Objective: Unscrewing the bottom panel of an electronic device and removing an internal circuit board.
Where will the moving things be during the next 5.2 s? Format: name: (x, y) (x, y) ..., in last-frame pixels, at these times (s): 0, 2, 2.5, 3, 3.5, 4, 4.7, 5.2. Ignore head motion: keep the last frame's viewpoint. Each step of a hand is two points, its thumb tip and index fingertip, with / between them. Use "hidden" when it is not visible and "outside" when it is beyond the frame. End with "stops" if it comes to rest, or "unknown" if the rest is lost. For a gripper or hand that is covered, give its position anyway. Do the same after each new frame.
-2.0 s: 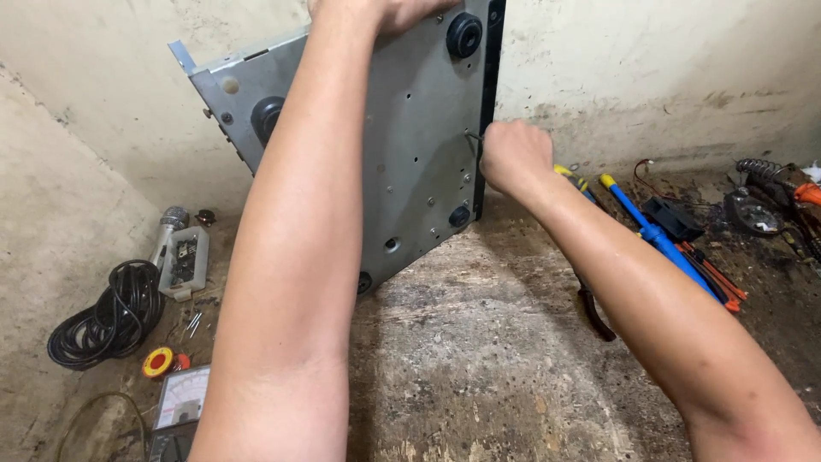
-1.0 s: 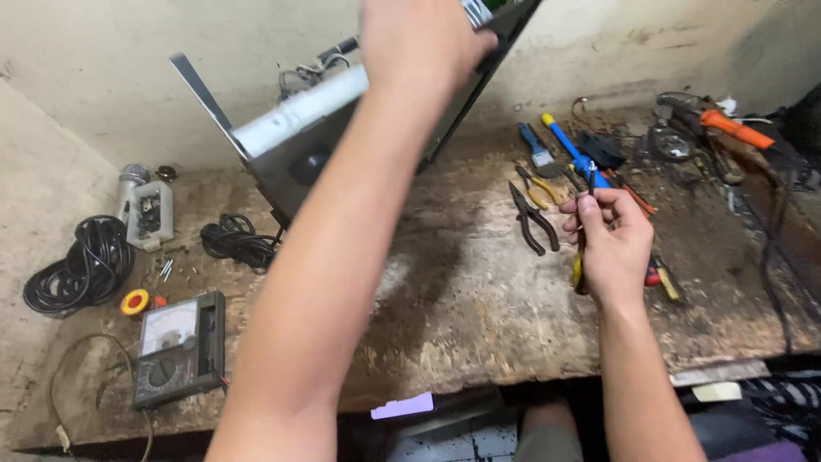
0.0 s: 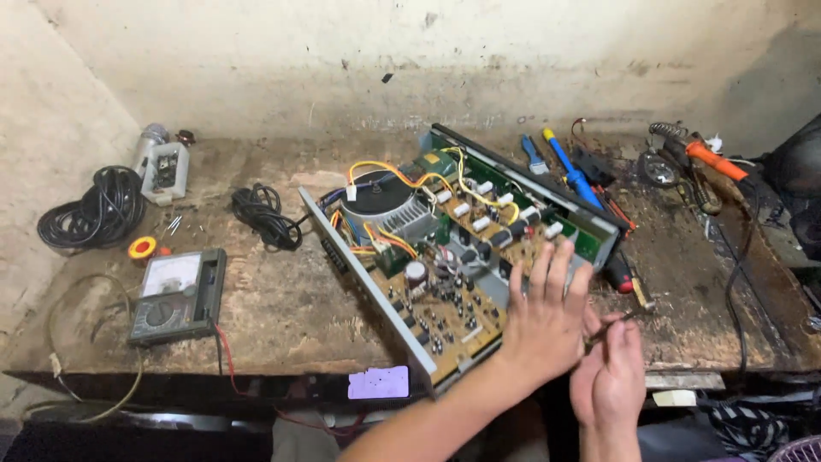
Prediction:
open metal amplifier chassis: (455, 250) (443, 234) (421, 229) stops
yellow and black screwdriver: (597, 336) (592, 300) (550, 248) stops
circuit board with heatsink and wires: (485, 209) (468, 227) (468, 227) (472, 227) (470, 235) (468, 231) (472, 214) (497, 209)
left hand: (606, 311)/(586, 267) (178, 228)/(184, 229) (329, 192)/(317, 175) (464, 247)/(447, 241) (464, 226)/(458, 218) (481, 235)/(480, 213) (429, 110)/(430, 110) (430, 111)/(433, 111)
right hand: (617, 321)/(605, 322) (589, 249)/(594, 246) (499, 271)/(541, 240) (473, 275)/(519, 233) (467, 273)/(507, 245) (469, 269)/(504, 248) (485, 246)/(524, 219) (538, 220)/(571, 204)

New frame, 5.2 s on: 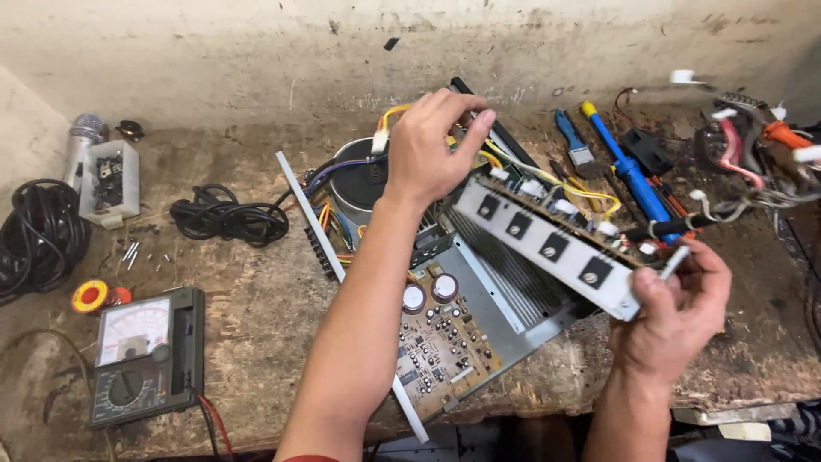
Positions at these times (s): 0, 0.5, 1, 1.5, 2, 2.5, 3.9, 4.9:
circuit board with heatsink and wires: (564, 237) (587, 202) (571, 214) (563, 221) (559, 225) (553, 224) (546, 229) (525, 244)
left hand: (490, 116)/(487, 110) (497, 123)/(460, 168) (505, 130)/(463, 171) (499, 129)/(455, 169) (482, 116)/(446, 158) (476, 107)/(462, 127) (478, 108)/(469, 127) (481, 108)/(470, 127)
right hand: (641, 269)/(688, 245) (704, 210)/(688, 205) (686, 221)/(681, 196) (673, 227)/(675, 194) (667, 229)/(671, 192) (652, 239)/(666, 198) (676, 243)/(657, 214) (645, 274)/(622, 280)

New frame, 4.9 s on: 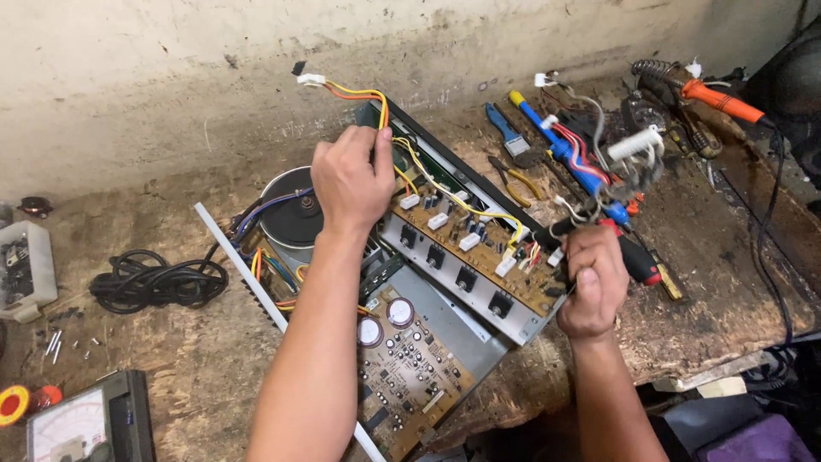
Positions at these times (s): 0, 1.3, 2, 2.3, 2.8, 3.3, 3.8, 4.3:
open metal amplifier chassis: (382, 272) (406, 274) (402, 278) (395, 274) (338, 102) (351, 140) (351, 154) (346, 154)
circuit board with heatsink and wires: (468, 261) (472, 282) (472, 282) (472, 282) (472, 282) (472, 282) (448, 254) (447, 264)
left hand: (387, 133)/(383, 153) (254, 272)/(271, 276) (257, 241)/(258, 254) (237, 251)/(228, 242) (126, 188)/(37, 106) (145, 265)/(35, 174) (121, 274)/(27, 189) (128, 266)/(39, 183)
right hand: (589, 273)/(571, 281) (517, 187)/(503, 193) (442, 158)/(450, 160) (457, 159)/(453, 156) (537, 76)/(518, 76) (564, 180)/(560, 155) (500, 290)/(493, 289) (508, 292)/(516, 271)

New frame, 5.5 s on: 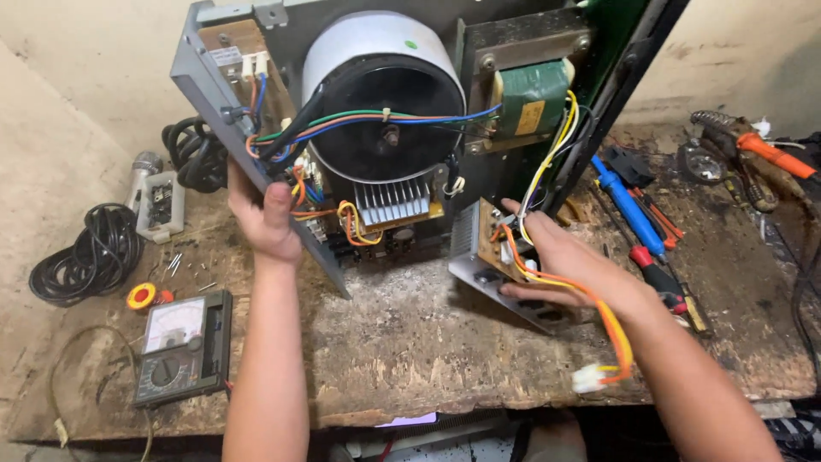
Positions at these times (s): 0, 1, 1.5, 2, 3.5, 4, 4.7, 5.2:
left hand: (284, 187)/(250, 129) (287, 224)/(271, 206) (308, 303)/(308, 298) (314, 295)/(321, 301) (491, 258)/(464, 236) (494, 256)/(465, 228) (497, 260)/(480, 247) (501, 259)/(493, 252)
right hand: (500, 293)/(497, 199) (565, 418)/(557, 406) unknown

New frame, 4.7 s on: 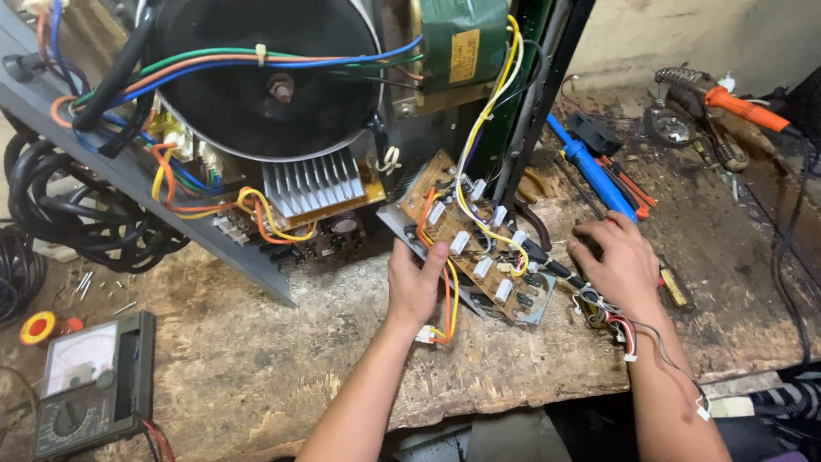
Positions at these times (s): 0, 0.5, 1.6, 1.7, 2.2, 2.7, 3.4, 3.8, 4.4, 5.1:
yellow and black screwdriver: (588, 298) (588, 298) (588, 298) (588, 298) (594, 234) (609, 202) (469, 191) (456, 193) (471, 184) (466, 201)
left hand: (454, 242)/(436, 229) (458, 241)/(450, 234) (422, 241)/(438, 235) (422, 235)/(441, 228) (422, 237)/(434, 254) (385, 220)/(401, 201) (391, 204)/(423, 198) (391, 208)/(416, 199) (391, 207)/(426, 202) (401, 211)/(440, 211)
right hand: (576, 245)/(577, 231) (575, 235)/(574, 223) (566, 224)/(566, 204) (578, 219)/(579, 200) (574, 240)/(577, 216) (614, 220)/(621, 194) (512, 200)/(481, 178) (503, 209)/(475, 184) (492, 184)/(531, 205) (485, 207)/(527, 204)

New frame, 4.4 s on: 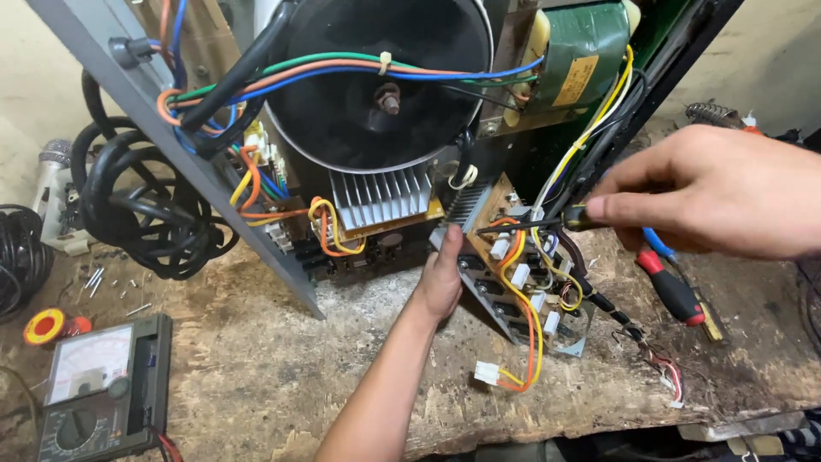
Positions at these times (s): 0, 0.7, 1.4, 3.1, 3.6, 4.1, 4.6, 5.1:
yellow and black screwdriver: (580, 218) (627, 244) (648, 286) hidden (773, 282) (747, 285) (735, 286) outside
circuit board with heatsink and wires: (516, 272) (508, 273) (519, 283) (533, 286) (524, 266) (524, 266) (524, 266) (532, 270)
left hand: (452, 229)/(471, 222) (453, 231)/(486, 232) (450, 223)/(467, 219) (485, 232)/(482, 208) (198, 327)/(192, 333) (97, 294)/(101, 301) (391, 315)/(385, 300) (447, 226)/(442, 226)
right hand: (582, 215)/(624, 241) (582, 241)/(627, 241) (553, 223)/(551, 214) (530, 227)/(539, 223) unknown

